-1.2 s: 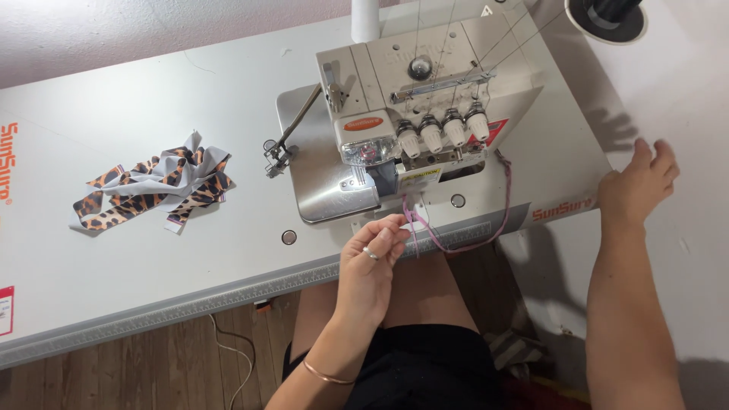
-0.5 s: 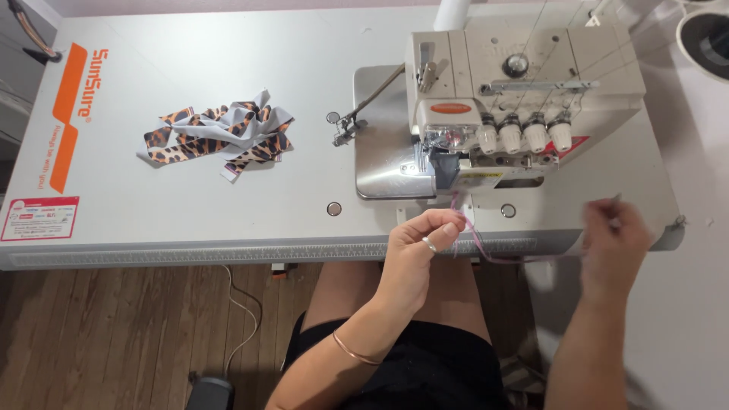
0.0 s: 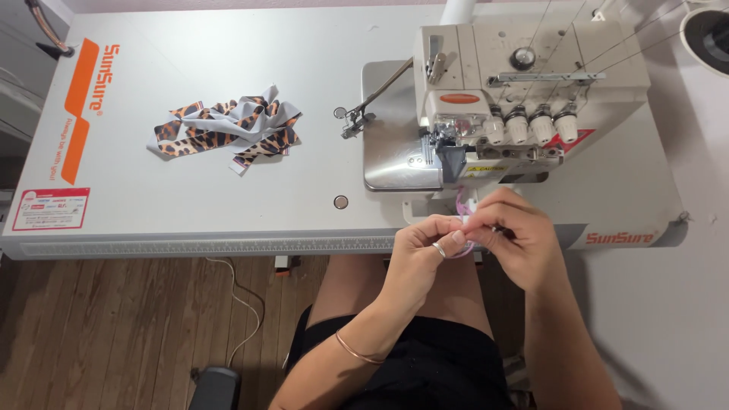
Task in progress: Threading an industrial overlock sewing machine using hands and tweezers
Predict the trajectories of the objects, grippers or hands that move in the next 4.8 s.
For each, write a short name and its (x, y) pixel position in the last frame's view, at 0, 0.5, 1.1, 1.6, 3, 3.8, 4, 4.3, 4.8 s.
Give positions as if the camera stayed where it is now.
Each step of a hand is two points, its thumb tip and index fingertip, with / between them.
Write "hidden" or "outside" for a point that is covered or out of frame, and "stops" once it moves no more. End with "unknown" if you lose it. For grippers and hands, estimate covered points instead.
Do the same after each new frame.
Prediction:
metal tweezers: (501, 231) (477, 240) (459, 236) (463, 241) (444, 176) (435, 175) stops
pink tether cord: (461, 253) (464, 272) (436, 267) (434, 271) hidden (414, 177) (417, 180) (416, 183) (424, 191)
left hand: (467, 235)/(467, 233) (449, 220)/(457, 216) (440, 220)/(446, 213) (441, 225)/(436, 210) (408, 147)/(394, 106) (422, 127)/(420, 80) (417, 126)/(422, 82) (411, 120)/(421, 83) (417, 123)/(413, 87)
right hand: (466, 226)/(465, 223) (474, 243)/(475, 233) (454, 234)/(456, 226) (453, 239)/(457, 235) (441, 159)/(444, 174) (437, 160)/(436, 171) stops

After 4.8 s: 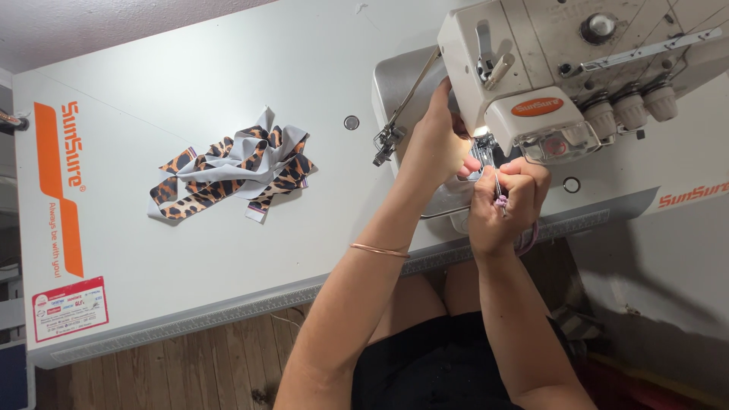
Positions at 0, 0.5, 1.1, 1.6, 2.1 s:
left hand: (465, 129)/(445, 81) (462, 138)/(460, 80) stops

